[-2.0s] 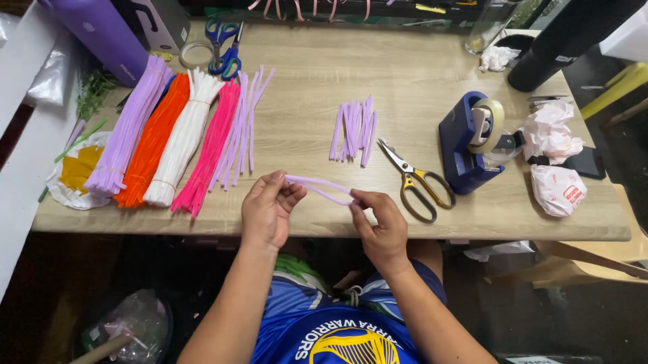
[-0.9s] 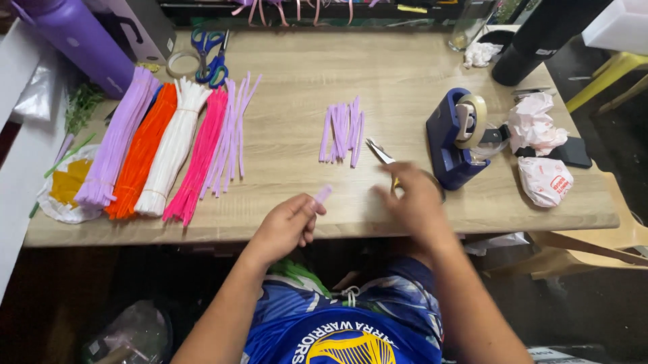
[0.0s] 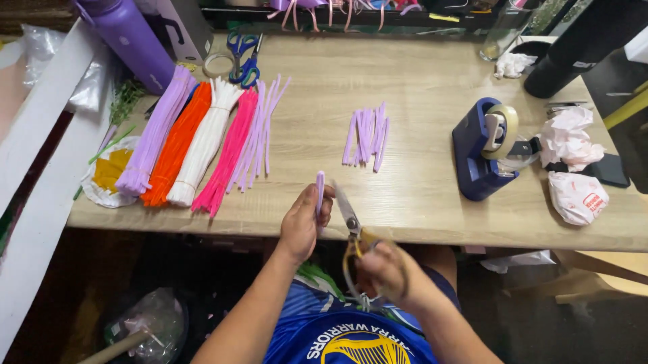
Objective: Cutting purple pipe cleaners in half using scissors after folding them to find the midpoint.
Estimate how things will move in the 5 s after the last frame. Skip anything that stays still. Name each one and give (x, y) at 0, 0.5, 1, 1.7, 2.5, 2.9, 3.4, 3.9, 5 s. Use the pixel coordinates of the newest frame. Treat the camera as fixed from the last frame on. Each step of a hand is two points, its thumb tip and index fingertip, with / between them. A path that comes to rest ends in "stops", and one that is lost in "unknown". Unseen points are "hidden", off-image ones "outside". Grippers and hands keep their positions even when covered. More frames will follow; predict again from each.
yellow-handled scissors: (354, 235) (348, 237) (348, 232) (379, 211) (430, 174) (420, 171) (416, 174) (427, 144) (417, 156)
purple pipe cleaner: (320, 200) (320, 198) (329, 201) (329, 194) (348, 133) stops
left hand: (311, 187)/(332, 194) (310, 184)/(331, 186) (322, 195)/(346, 197) (320, 187)/(337, 200) (319, 150)/(329, 152) (292, 264)/(289, 255) (288, 263)/(287, 259) (282, 242)/(289, 245) (262, 118)/(253, 113)
right hand: (358, 258)/(357, 271) (361, 263)/(343, 262) (355, 256)/(336, 254) (366, 229)/(373, 236) (413, 184)/(412, 196) (407, 187)/(408, 200) (403, 190)/(404, 197) (418, 170)/(426, 173) (427, 172)/(427, 159)

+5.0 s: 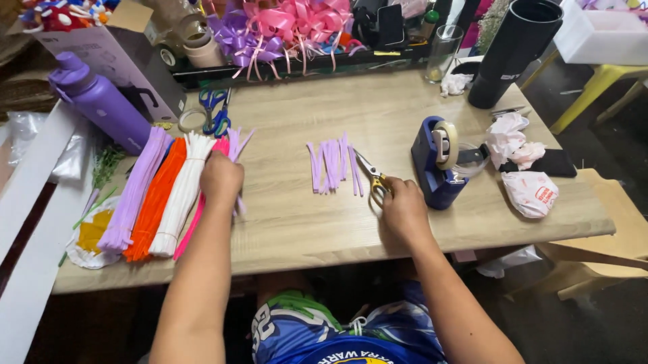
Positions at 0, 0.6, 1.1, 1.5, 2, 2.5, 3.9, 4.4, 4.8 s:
purple pipe cleaner: hidden (233, 141) (320, 231) (336, 243) (330, 227) (342, 244) (306, 238) (301, 233) (298, 231)
left hand: (231, 165)/(222, 161) (229, 149)/(228, 151) (316, 236)/(328, 237) (323, 262)/(333, 267) (263, 249)/(264, 246) (272, 240)/(275, 232) (268, 224)/(270, 218) (261, 220)/(262, 218) (256, 223)/(258, 221)
right hand: (388, 193)/(387, 181) (378, 193)/(397, 178) (361, 193)/(358, 183) (371, 201)/(366, 201) (402, 200)/(402, 196) (412, 204)/(413, 198) (334, 249)/(335, 228) (337, 249)/(336, 236) (333, 243)/(335, 232)

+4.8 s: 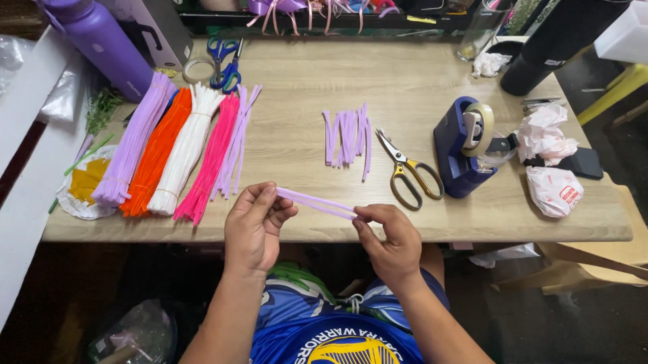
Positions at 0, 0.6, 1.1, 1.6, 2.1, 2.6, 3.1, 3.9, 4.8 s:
yellow-handled scissors: (406, 165) (406, 165) (405, 164) (403, 165) (388, 186) (335, 247) (333, 235) (417, 172) (409, 176)
purple pipe cleaner: (316, 203) (315, 233) (314, 217) (304, 209) (299, 211) (303, 205) (314, 210) (303, 170) hidden
left hand: (269, 189)/(271, 187) (310, 228)/(299, 193) (314, 215)/(328, 220) (301, 201)/(321, 202) (289, 198)/(316, 201) (298, 203)/(307, 222) (309, 213)/(322, 223) (304, 148)/(312, 155) (246, 143)/(238, 137)
right hand: (353, 220)/(358, 208) (351, 234)/(347, 227) (410, 184)/(424, 173) (398, 190)/(415, 178) (395, 202)/(383, 206) (343, 265)/(330, 273) (344, 252)/(323, 257) (404, 178)/(400, 197) (396, 185)/(399, 198)

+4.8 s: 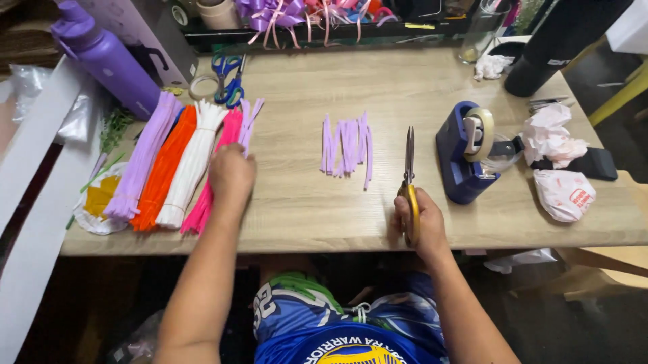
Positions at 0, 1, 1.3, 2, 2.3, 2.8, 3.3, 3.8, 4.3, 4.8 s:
yellow-handled scissors: (409, 185) (412, 171) stops
purple pipe cleaner: hidden hidden (216, 157) (333, 225) (360, 226) (347, 219) (338, 212) (358, 262) (367, 269) (335, 210)
left hand: (250, 156)/(242, 151) (224, 149)/(223, 151) (210, 154)/(207, 157) (322, 243)/(328, 239) (329, 259)/(339, 257) (286, 251)/(291, 245) (251, 218)/(256, 210) (343, 225)/(347, 217) (350, 226)/(353, 221) (298, 185)/(300, 181)
right hand: (397, 194)/(401, 207) (412, 187)/(431, 182) (408, 186)/(429, 178) (352, 208)/(339, 205) (385, 197)/(379, 197) (418, 191)/(416, 187) (433, 193)/(432, 187) (354, 228)/(358, 213) (355, 228)/(366, 221) (363, 232)/(367, 213)

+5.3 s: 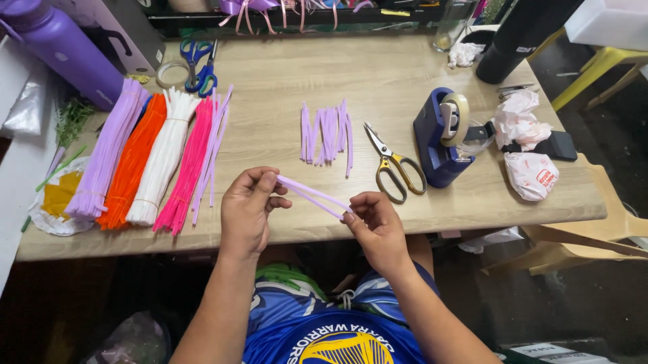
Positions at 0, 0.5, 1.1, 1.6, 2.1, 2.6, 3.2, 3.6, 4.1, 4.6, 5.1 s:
yellow-handled scissors: (391, 158) (391, 158) (391, 158) (389, 159) (382, 153) (325, 245) (323, 230) (336, 224) (393, 171) (390, 169) (395, 163)
purple pipe cleaner: (313, 196) (308, 193) (302, 203) (309, 222) (293, 215) (282, 205) (304, 206) (298, 201) (301, 137) hidden hidden
left hand: (271, 173)/(275, 171) (265, 174)/(269, 172) (260, 186)/(263, 182) (314, 223)/(326, 228) (284, 202)/(312, 208) (272, 196)/(292, 208) (295, 208)/(308, 224) (291, 203)/(302, 219) (293, 114)/(313, 133) (239, 163)/(228, 156) (206, 166)/(197, 164)
right hand: (347, 216)/(353, 202) (343, 216)/(347, 201) (347, 211)/(345, 205) (386, 177)/(398, 160) (388, 180)/(385, 173) (334, 264)/(326, 275) (328, 246)/(311, 251) (326, 242)/(333, 249) (376, 178)/(377, 196) (375, 178)/(377, 190) (390, 179)/(407, 177)

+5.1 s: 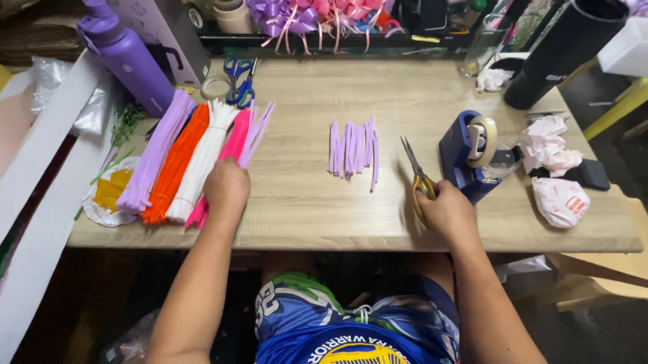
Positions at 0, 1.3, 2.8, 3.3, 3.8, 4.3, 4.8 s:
purple pipe cleaner: hidden (350, 232) (362, 223) (357, 211) (367, 253) (368, 257) (358, 213)
left hand: (240, 171)/(232, 169) (342, 241)/(345, 240) (317, 243)/(317, 249) (284, 221)/(285, 216) (310, 215)/(312, 206) (354, 220)/(355, 212) (325, 191)/(325, 185)
right hand: (414, 195)/(431, 194) (373, 204)/(361, 205) (414, 201)/(406, 201) (444, 192)/(434, 188) (428, 195)/(424, 184) (360, 223)/(362, 217) (370, 224)/(376, 211)

